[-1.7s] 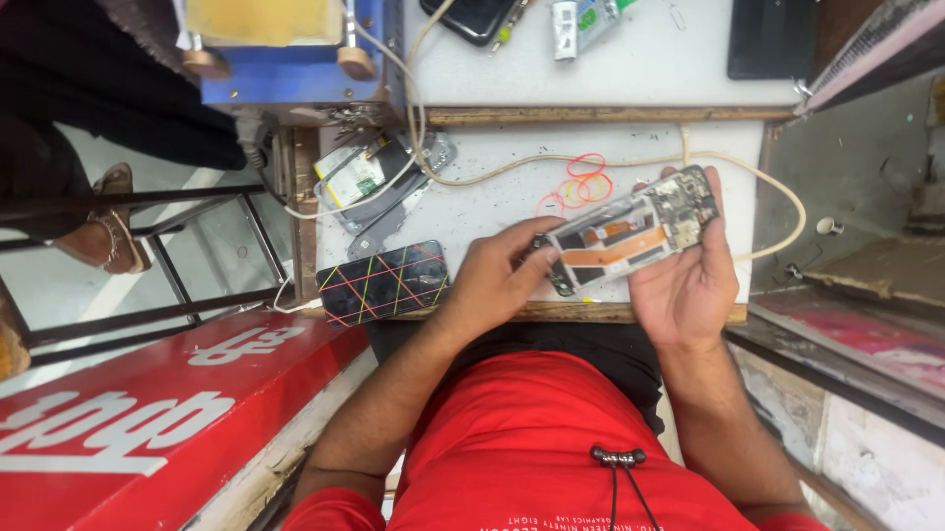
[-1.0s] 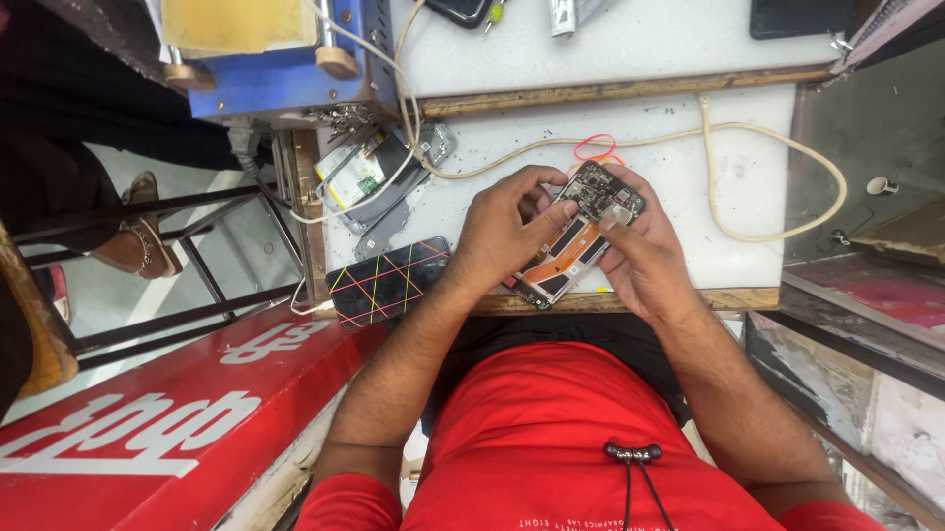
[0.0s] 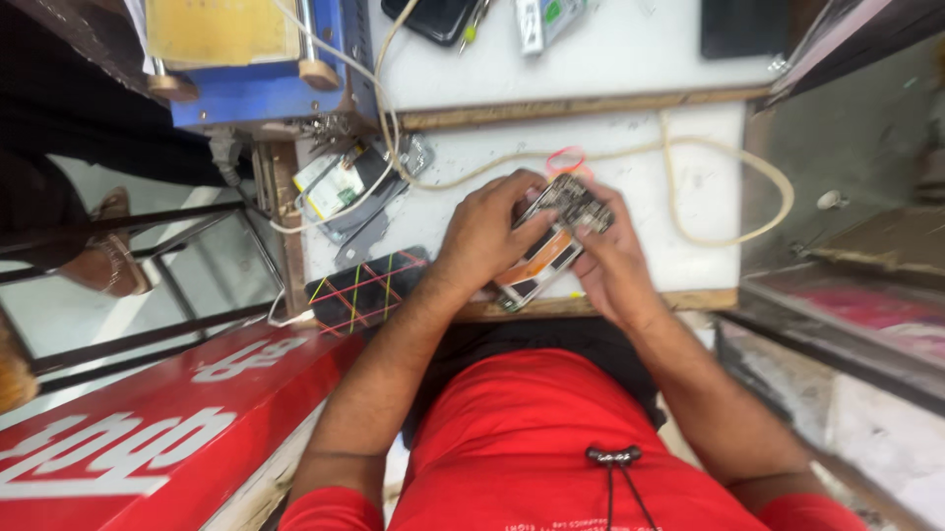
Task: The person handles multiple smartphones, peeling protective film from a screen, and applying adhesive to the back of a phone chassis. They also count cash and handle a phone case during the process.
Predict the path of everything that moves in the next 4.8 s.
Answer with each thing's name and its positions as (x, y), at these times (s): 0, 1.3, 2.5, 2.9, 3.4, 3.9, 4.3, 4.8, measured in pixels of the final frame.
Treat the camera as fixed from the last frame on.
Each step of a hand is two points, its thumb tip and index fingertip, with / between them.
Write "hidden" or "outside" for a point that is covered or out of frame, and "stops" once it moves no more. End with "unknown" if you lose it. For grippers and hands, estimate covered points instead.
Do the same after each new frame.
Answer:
open phone chassis with orange flex cables: (551, 242) (529, 244) stops
left hand: (553, 216)/(541, 186) (176, 374)/(191, 312) (578, 78)/(572, 109) (647, 409)/(635, 386) (669, 417)/(675, 399) (681, 459)/(704, 450) (676, 426)/(687, 423) (676, 362)/(677, 343)
right hand: (582, 233)/(586, 193) (634, 218)/(627, 216) (638, 349)/(658, 321) (653, 374)/(655, 362) (660, 412)/(673, 401) (654, 396)/(670, 392) (668, 386)/(677, 382) (614, 337)/(615, 324)

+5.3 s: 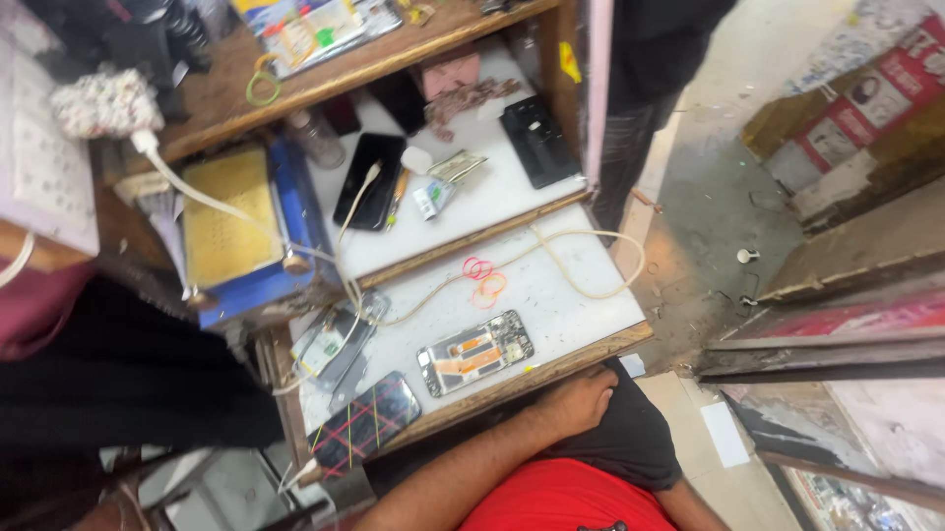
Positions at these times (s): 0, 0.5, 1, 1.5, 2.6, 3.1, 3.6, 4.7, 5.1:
wad of purple and green banknotes: hidden hidden (728, 455) (621, 391) (608, 345) (606, 349) (597, 358) (586, 355) (576, 359)
left hand: (609, 393)/(614, 383) (602, 407)/(610, 398) (621, 413)/(630, 400) (617, 361)/(620, 358) (553, 354)/(552, 346) (569, 369)/(571, 352) (565, 370)/(569, 353) (574, 351)/(568, 333) (520, 356)/(520, 334)
right hand: (590, 436)/(579, 423) (657, 519)/(644, 500) (741, 455)/(715, 446) (619, 404)/(584, 376) (629, 329)/(615, 319) (615, 343)/(602, 322) (628, 338)/(603, 322) (611, 367)/(599, 330) (589, 368)/(591, 326)

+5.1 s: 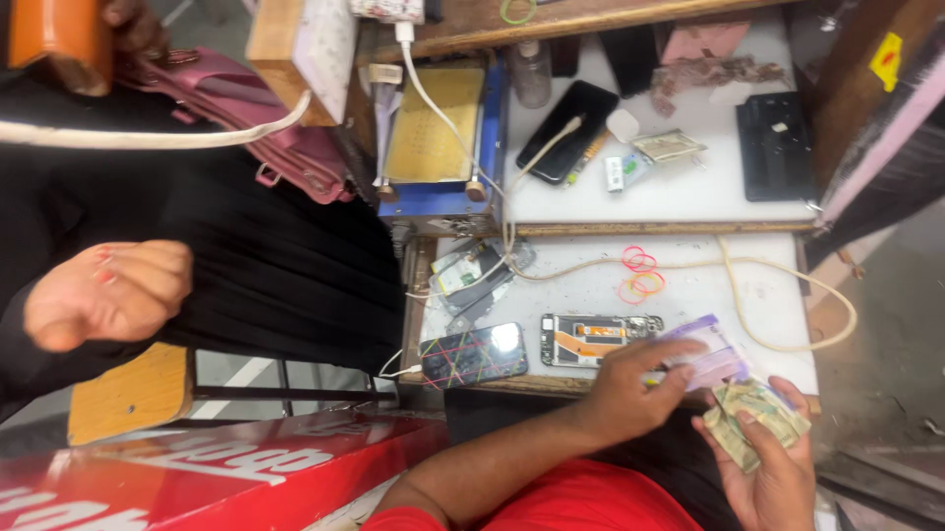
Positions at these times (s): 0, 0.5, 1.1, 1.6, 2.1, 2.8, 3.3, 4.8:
folded beige banknotes: (669, 146) (669, 146) (669, 146) (669, 146) (685, 169) (715, 213) (733, 259) (617, 291)
wad of purple and green banknotes: (743, 406) (763, 395) (771, 401) (816, 463) hidden hidden hidden hidden
left hand: (688, 371)/(700, 350) (690, 378)/(695, 356) (711, 396)/(723, 366) (704, 278)/(715, 222) (701, 158)/(706, 147) (690, 205)/(697, 199) (709, 243)/(716, 234) (591, 288)/(593, 281)
right hand: (745, 420)/(770, 380) (748, 409)/(787, 373) (786, 420)/(795, 385) (832, 482)/(822, 432) outside/(722, 504) outside outside/(714, 500) outside

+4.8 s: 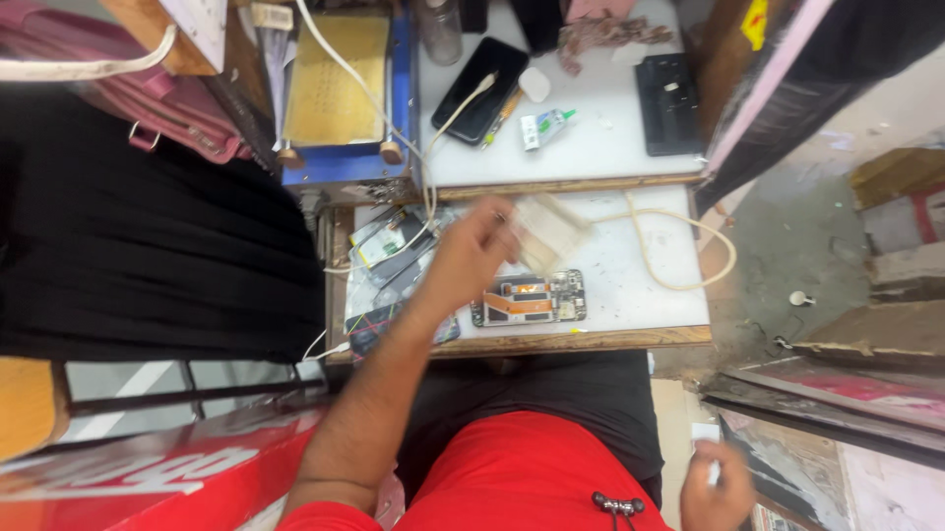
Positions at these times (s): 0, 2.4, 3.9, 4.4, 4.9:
open phone chassis with orange flex cables: (529, 299) (360, 270) (385, 231) stops
left hand: (521, 227)/(522, 220) (362, 293)/(353, 244) (490, 404)/(503, 406) (617, 229)/(639, 207) (659, 225)/(677, 218)

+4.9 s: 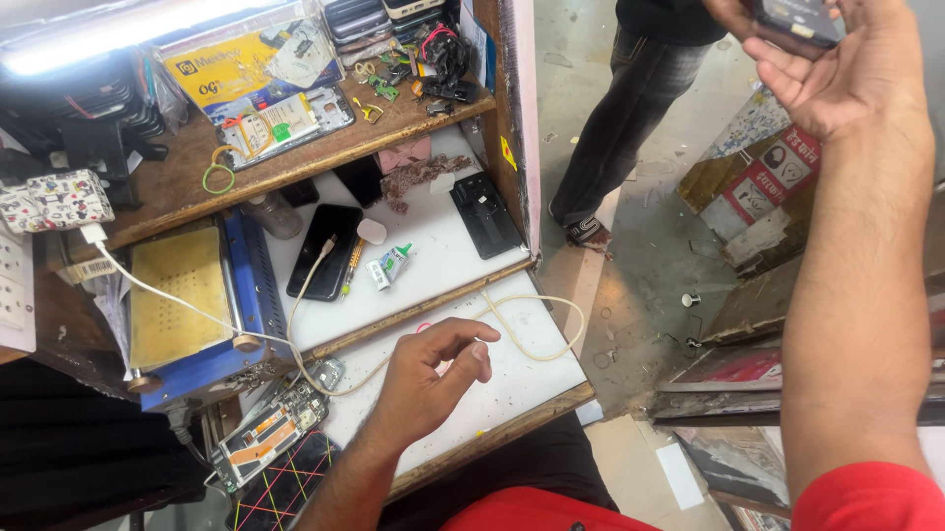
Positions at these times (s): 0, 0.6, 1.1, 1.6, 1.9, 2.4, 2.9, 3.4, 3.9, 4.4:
black Crown Vivo replacement screen: (797, 21) (748, 119) (455, 339) (452, 380) (463, 364) (449, 386) (406, 376) (422, 363) (461, 363) (511, 318)
bunch of pink and orange rubber bands: (422, 352) (422, 352) (422, 352) (422, 352) (422, 352) (422, 352) (422, 352) (422, 352) (428, 341) (433, 330)
left hand: (481, 352)/(494, 338) (528, 292)/(533, 261) (434, 340)/(429, 319) (428, 426)/(419, 405) (449, 414)/(440, 400) (446, 412)/(443, 392) (419, 396)/(416, 375) (430, 390)/(421, 371) (425, 385)/(422, 373) (447, 355)/(446, 334)
right hand: outside (726, 180)/(797, 101) (511, 355)/(501, 298) (485, 356)/(478, 344) (475, 389)/(467, 376) (477, 414)/(465, 393) (454, 412)/(450, 385) (467, 400)/(457, 389) (481, 389)/(473, 379) (519, 350)/(512, 337)

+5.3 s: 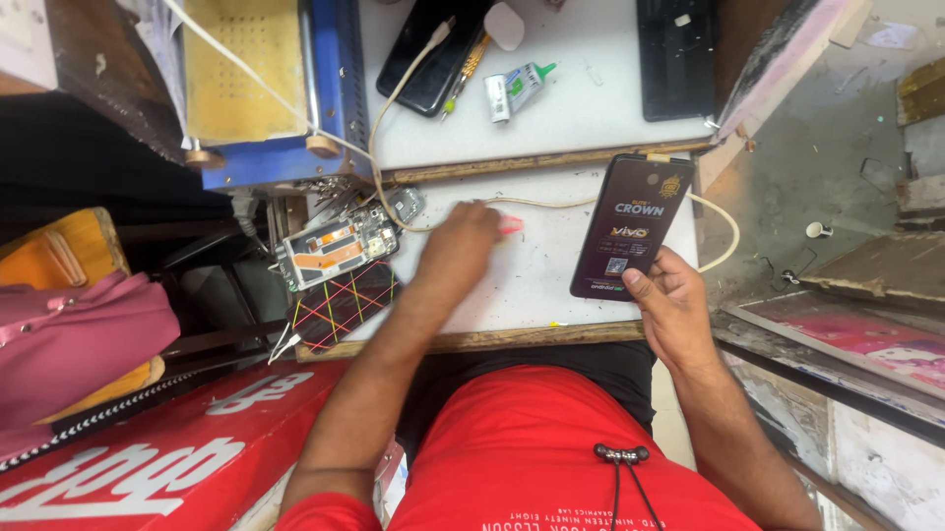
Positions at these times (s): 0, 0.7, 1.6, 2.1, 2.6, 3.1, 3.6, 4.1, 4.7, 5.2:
black Crown Vivo replacement screen: (632, 227) (550, 246) (466, 240) (532, 270) (574, 317) (572, 269) (568, 246) (582, 267) (589, 286) (593, 280)
bunch of pink and orange rubber bands: (506, 226) (452, 222) stops
white and green glue tube: (515, 91) (515, 91) outside outside outside outside hidden hidden hidden hidden
left hand: (492, 234)/(492, 224) (545, 287)/(549, 264) (473, 272)/(479, 250) (516, 298)/(513, 273) (533, 327)/(536, 308) (519, 317)/(520, 289) (529, 306)/(531, 280) (532, 344)/(529, 316) (371, 315)/(363, 299) (367, 342)/(337, 294)
right hand: (629, 272)/(624, 252) (559, 290)/(554, 268) (552, 68)/(561, 42) (550, 274)/(552, 250) (569, 319)/(572, 293) (654, 224)/(645, 203) (559, 265)/(558, 208) (579, 285)/(572, 222) (581, 312)/(569, 243) (583, 304)/(571, 235)

